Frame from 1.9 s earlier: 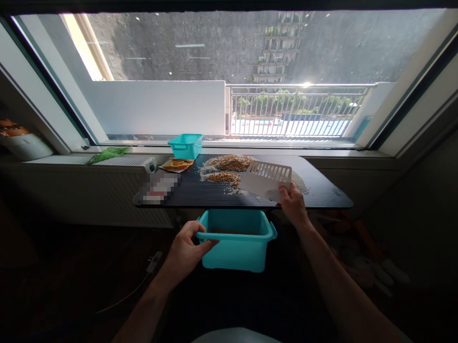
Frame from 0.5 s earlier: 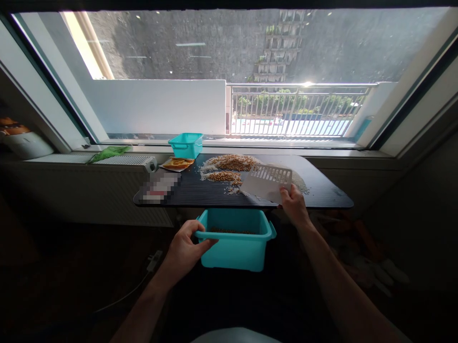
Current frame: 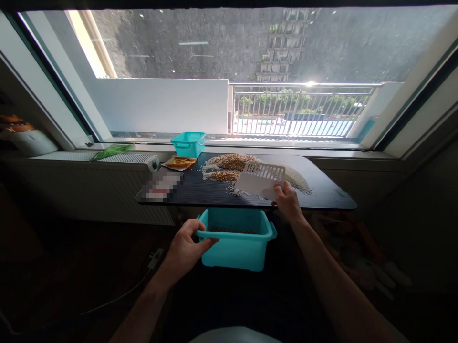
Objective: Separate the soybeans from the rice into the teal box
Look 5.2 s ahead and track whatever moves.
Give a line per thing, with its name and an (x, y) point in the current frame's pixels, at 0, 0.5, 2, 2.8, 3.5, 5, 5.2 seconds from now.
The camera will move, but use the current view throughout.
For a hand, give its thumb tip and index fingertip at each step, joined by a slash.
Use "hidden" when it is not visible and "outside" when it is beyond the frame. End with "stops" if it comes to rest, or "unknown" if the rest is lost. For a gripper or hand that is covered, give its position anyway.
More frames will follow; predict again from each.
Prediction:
teal plastic box: (235, 237) (234, 237) (223, 236) (217, 235) (232, 237) (233, 240) (236, 240)
white slotted plastic scraper: (260, 181) (259, 182) (252, 183) (236, 190) (265, 188) (261, 194) (271, 187)
left hand: (216, 234)/(204, 237) (215, 234)/(204, 236) (203, 233)/(194, 235) (196, 235)/(187, 236) (212, 234)/(202, 236) (215, 237)/(206, 237) (217, 236)/(208, 237)
right hand: (274, 184)/(274, 185) (272, 184)/(272, 185) (267, 185)/(266, 185) (253, 193)/(252, 193) (281, 192)/(279, 192) (280, 211)/(270, 202) (288, 202)/(281, 194)

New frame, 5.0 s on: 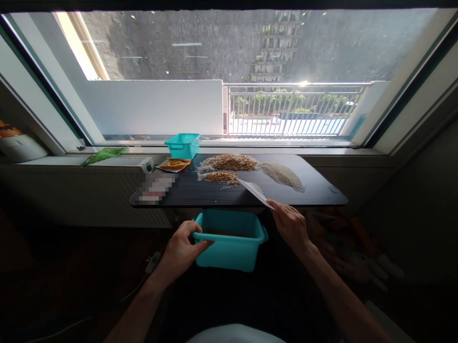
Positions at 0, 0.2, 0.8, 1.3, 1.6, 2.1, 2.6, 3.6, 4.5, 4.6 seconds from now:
teal plastic box: (229, 239) (231, 239) (233, 239) (233, 237) (233, 236) (233, 237) (233, 236) (229, 237) (220, 235) (220, 235)
white slotted plastic scraper: (255, 192) (266, 186) (268, 177) (264, 181) (256, 184) (261, 186) (255, 188) (257, 181) (240, 189) (237, 191)
left hand: (210, 237)/(202, 237) (212, 236)/(204, 237) (214, 235)/(206, 236) (214, 233)/(205, 234) (214, 234)/(206, 234) (215, 233)/(206, 234) (214, 232)/(205, 234) (210, 234)/(202, 234) (201, 233)/(193, 235) (201, 233)/(192, 234)
right hand: (274, 209)/(265, 200) (283, 200)/(275, 193) (280, 188)/(277, 183) (276, 189)/(272, 184) (268, 194)/(265, 188) (274, 198)/(271, 192) (270, 199)/(265, 192) (272, 190)/(269, 186) (258, 196)/(252, 194) (255, 197)/(249, 196)

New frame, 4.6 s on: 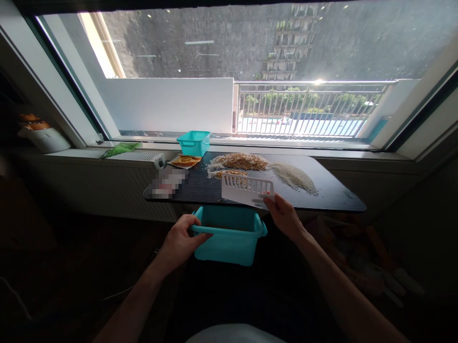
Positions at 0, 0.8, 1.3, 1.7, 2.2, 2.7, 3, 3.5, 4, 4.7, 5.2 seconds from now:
teal plastic box: (228, 233) (216, 231) (237, 235) (240, 236) (240, 235) (240, 234) (239, 235) (239, 235) (230, 232) (231, 233) (234, 233)
white slotted plastic scraper: (247, 191) (244, 192) (280, 185) (272, 181) (271, 182) (270, 182) (271, 183) (271, 185) (246, 184) (270, 177) (267, 176)
left hand: (209, 230)/(201, 231) (199, 229)/(191, 228) (218, 230)/(209, 230) (221, 229)/(212, 230) (222, 229)/(212, 230) (220, 229)/(212, 229) (220, 229)/(211, 229) (220, 229)/(211, 229) (212, 228)/(204, 228) stops
right hand: (265, 198)/(259, 196) (260, 201)/(254, 197) (294, 195)/(290, 195) (285, 190)/(281, 188) (285, 189)/(281, 189) (284, 190)/(281, 189) (285, 192)/(281, 191) (286, 193)/(281, 192) (261, 193)/(256, 190) (283, 183)/(281, 186) (280, 183)/(276, 184)

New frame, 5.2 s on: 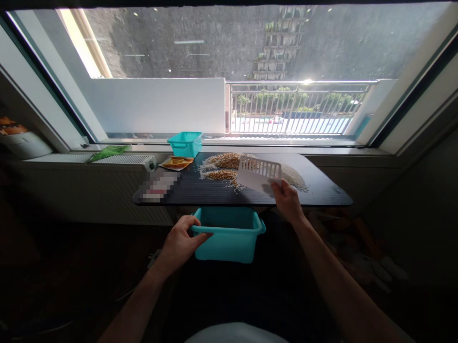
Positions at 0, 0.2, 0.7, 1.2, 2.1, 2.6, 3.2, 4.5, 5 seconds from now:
white slotted plastic scraper: (259, 175) (257, 176) (258, 179) (257, 178) (248, 182) (259, 178) (269, 178) (266, 182) (264, 180)
right hand: (271, 181)/(268, 183) (270, 182)/(267, 183) (271, 184)/(268, 186) (269, 184)/(267, 185) (262, 188)/(259, 188) (270, 184)/(268, 186) (279, 182)/(278, 187) (280, 189)/(277, 190) (276, 184)/(273, 187)

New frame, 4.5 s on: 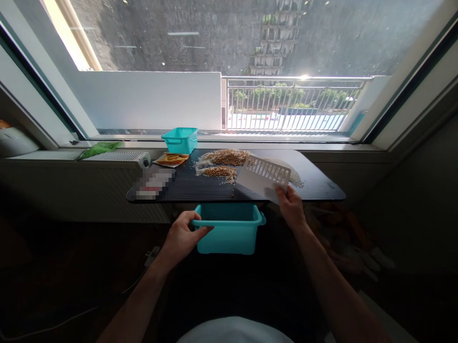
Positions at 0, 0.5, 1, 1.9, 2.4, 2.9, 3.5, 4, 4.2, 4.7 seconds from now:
white slotted plastic scraper: (263, 178) (261, 175) (261, 175) (251, 183) (241, 189) (239, 189) (258, 172) (265, 170) (254, 172) (250, 172)
right hand: (277, 184)/(274, 185) (272, 180)/(270, 182) (272, 181)/(269, 181) (266, 190)/(261, 188) (256, 199)/(249, 194) (259, 206)/(248, 197) (270, 187)/(265, 179) (276, 181)/(274, 177) (266, 182)/(263, 178) (263, 181)/(259, 179)

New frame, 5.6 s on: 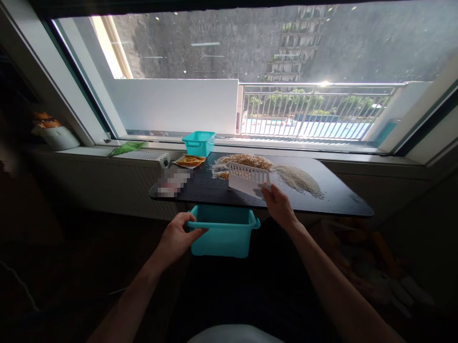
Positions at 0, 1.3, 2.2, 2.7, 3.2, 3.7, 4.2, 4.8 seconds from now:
white slotted plastic scraper: (249, 180) (265, 179) (251, 173) (246, 171) (245, 172) (238, 180) (243, 173) (242, 171)
right hand: (263, 189)/(259, 188) (277, 187)/(275, 186) (263, 178)/(259, 180) (258, 178)/(255, 178) (258, 178)/(255, 180) (253, 186)/(253, 191) (255, 179)/(253, 182) (253, 176)/(251, 178)

